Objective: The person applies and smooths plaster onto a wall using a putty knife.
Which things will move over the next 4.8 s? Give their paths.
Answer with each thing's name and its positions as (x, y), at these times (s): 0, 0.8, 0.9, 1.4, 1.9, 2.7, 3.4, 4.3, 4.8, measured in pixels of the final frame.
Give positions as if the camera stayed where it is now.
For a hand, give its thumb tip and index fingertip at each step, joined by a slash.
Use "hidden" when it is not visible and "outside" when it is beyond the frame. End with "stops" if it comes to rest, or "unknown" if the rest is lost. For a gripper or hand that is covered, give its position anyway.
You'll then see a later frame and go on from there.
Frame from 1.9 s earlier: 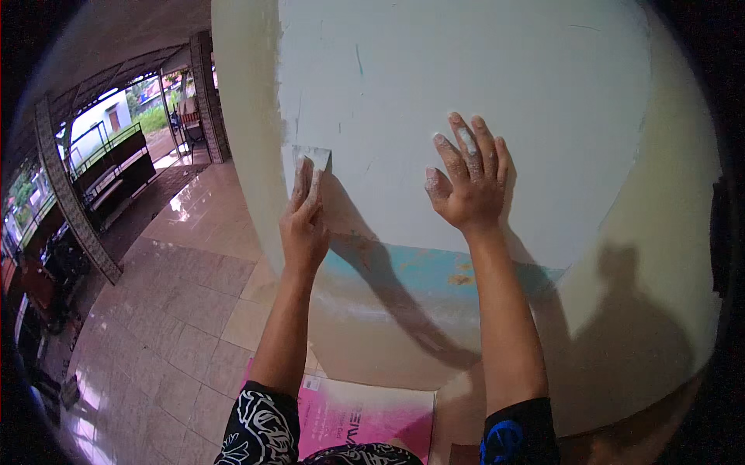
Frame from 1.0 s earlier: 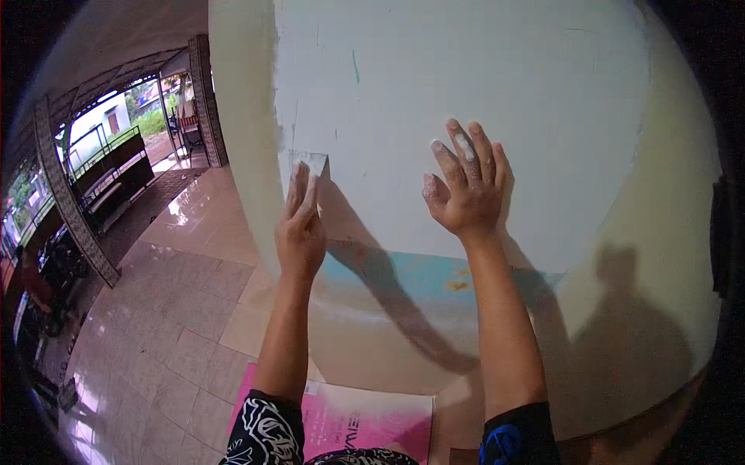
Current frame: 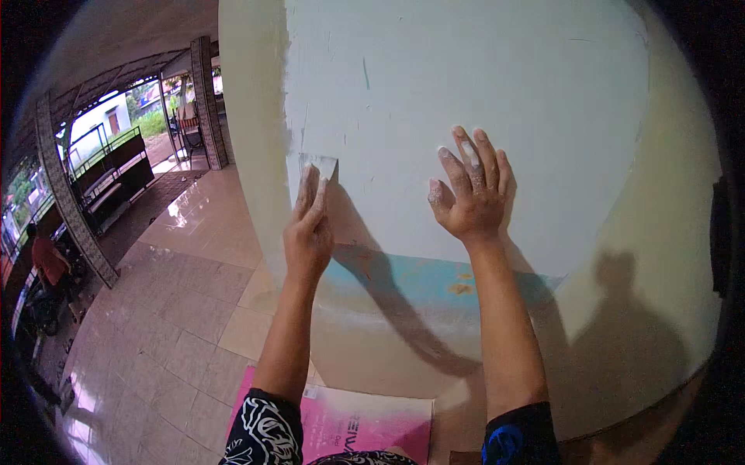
putty knife with yellow handle: (317, 176) (343, 202) (345, 183) (357, 175) (374, 178) (360, 216) (464, 226) (545, 233) (551, 257)
left hand: (316, 213)/(326, 176) (342, 237)/(353, 203) (344, 224)/(356, 190) (358, 215)/(369, 182) (370, 219)/(385, 186) (361, 250)/(366, 221) (465, 256)/(435, 211) (450, 195)/(458, 146) (454, 201)/(458, 148)
right hand: (438, 179)/(441, 152) (436, 181)/(438, 153) (434, 192)/(436, 166) (432, 187)/(435, 157) (503, 171)/(509, 136) (512, 180)/(522, 144) (496, 258)/(501, 243) (533, 272)/(553, 243) (532, 284)/(552, 257)

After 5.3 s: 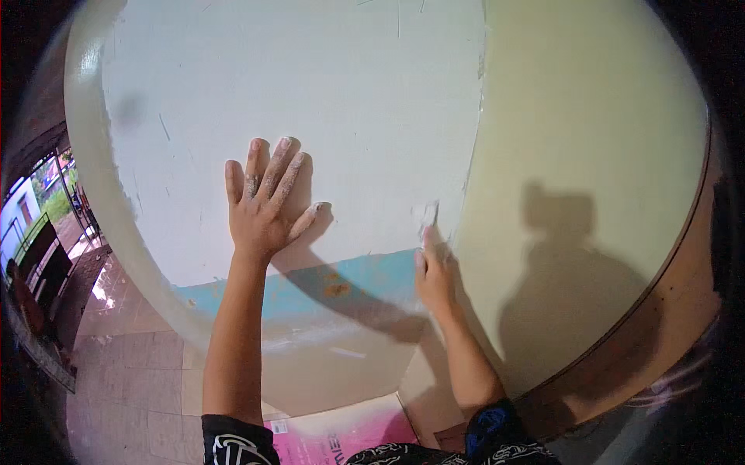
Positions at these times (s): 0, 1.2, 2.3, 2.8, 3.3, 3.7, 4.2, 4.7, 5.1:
putty knife with yellow handle: (427, 224) (427, 185) (431, 226) (421, 239) (428, 237) (439, 236) (442, 239) (442, 217) (442, 232)
left hand: (318, 202)/(298, 152) (302, 201)/(288, 156) (299, 260)/(307, 194) (289, 262)/(282, 182) (287, 259)/(281, 183) (280, 266)/(269, 188) stops
right hand: (417, 253)/(428, 225) (418, 226)/(425, 198) (424, 249)/(433, 222) (413, 265)/(424, 240) (421, 257)/(432, 233) (430, 257)/(443, 232) (435, 263)/(444, 237) (433, 247)/(445, 221) (430, 263)/(443, 237)

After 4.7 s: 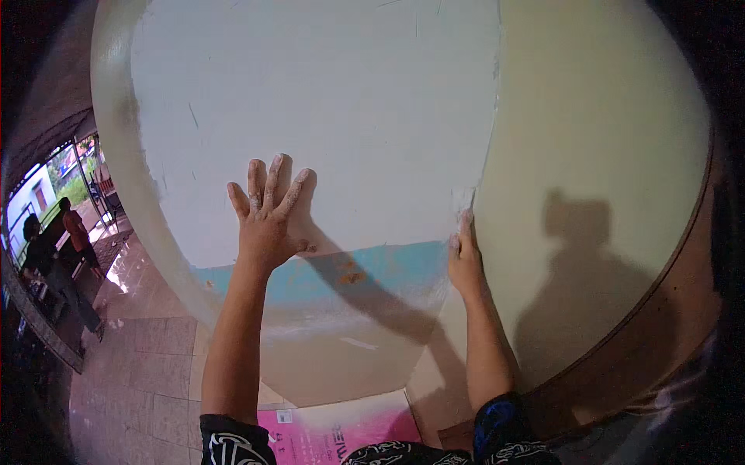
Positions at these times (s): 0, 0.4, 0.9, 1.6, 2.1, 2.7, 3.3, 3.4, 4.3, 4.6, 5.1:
putty knife with yellow handle: (463, 208) (462, 223) (464, 209) (453, 228) (442, 248) (438, 222) (427, 194) (425, 241) (406, 220) (400, 193) (397, 192)
left hand: (307, 247)/(305, 173) (308, 245)/(305, 171) (307, 248)/(306, 173) (315, 248)/(304, 173) (305, 250)/(301, 173) (294, 261)/(284, 182) (283, 266)/(270, 186) (287, 262)/(273, 183) (279, 267)/(271, 188) (279, 264)/(267, 193) (289, 264)/(279, 191)
right hand: (454, 235)/(465, 212) (451, 251)/(464, 227) (454, 236)/(467, 210) (443, 254)/(455, 227) (438, 270)/(449, 244) (427, 254)/(437, 224) (415, 238)/(428, 202) (415, 275)/(427, 244) (398, 259)/(409, 226) (393, 238)/(406, 201) (387, 232)/(400, 198)

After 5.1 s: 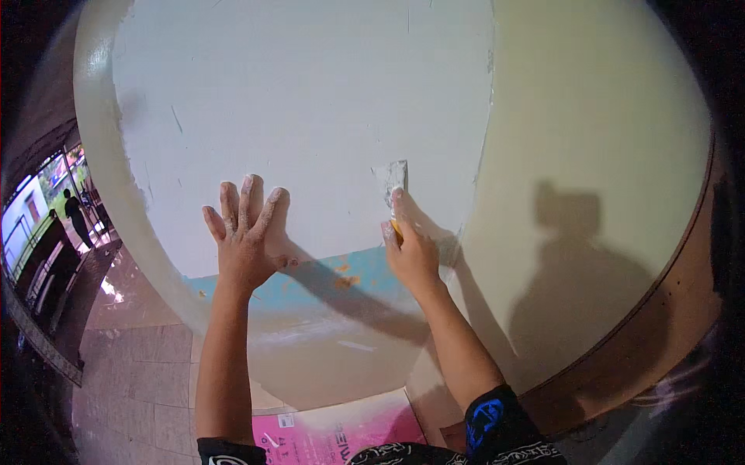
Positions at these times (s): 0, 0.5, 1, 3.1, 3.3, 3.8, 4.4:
putty knife with yellow handle: (393, 186) (386, 204) (378, 229) (347, 179) (350, 197) (342, 214) (377, 237)
left hand: (289, 264)/(276, 191) (273, 261)/(273, 189) (264, 253)/(263, 185) (269, 246)/(268, 176) (272, 249)/(271, 178) (277, 250)/(269, 176) (329, 244)/(332, 165)
right hand: (385, 227)/(397, 192) (376, 244)/(387, 212) (366, 266)/(379, 233) (338, 235)/(347, 197) (340, 244)/(350, 205) (340, 254)/(347, 219) (365, 263)/(380, 230)

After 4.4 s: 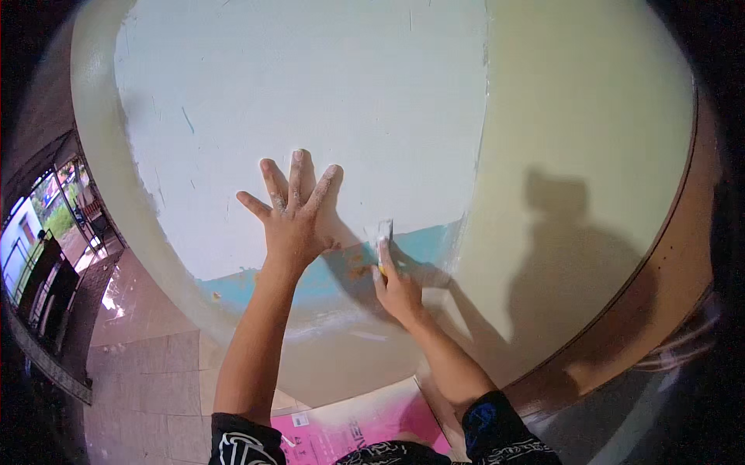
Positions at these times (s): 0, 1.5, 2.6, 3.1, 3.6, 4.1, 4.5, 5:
putty knife with yellow handle: (381, 238) (430, 207) (440, 172) (443, 166) (437, 165) (429, 138) (349, 188) (236, 275)
left hand: (334, 249)/(333, 170) (353, 235)/(349, 165) (353, 232)/(350, 172) (350, 233)/(349, 170) (356, 230)/(351, 167) (371, 208)/(351, 167) (355, 226)/(347, 193) (244, 306)/(230, 283)
right hand: (371, 265)/(383, 231) (419, 231)/(430, 201) (429, 207)/(441, 180) (431, 200)/(442, 171) (430, 203)/(440, 172) (414, 182)/(427, 151) (348, 239)/(341, 213) (268, 201)/(251, 172)

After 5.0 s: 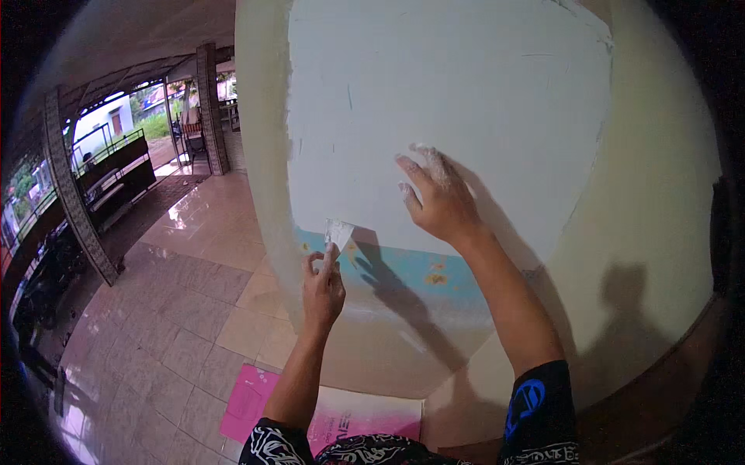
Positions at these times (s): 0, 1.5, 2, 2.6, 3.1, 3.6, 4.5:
putty knife with yellow handle: (336, 238) (322, 217) (313, 200) (318, 204) (314, 214) (312, 227) (318, 214)
left hand: (329, 267)/(328, 242) (318, 251)/(322, 219) (314, 236)/(316, 208) (314, 239)/(317, 209) (312, 243)/(315, 212) (312, 256)/(316, 228) (315, 246)/(318, 216)
right hand: (401, 189)/(395, 158) (416, 162)/(415, 133) (416, 164)/(415, 138) (416, 163)/(416, 139) (417, 163)/(417, 138) (417, 164)/(417, 140) (430, 177)/(427, 145)

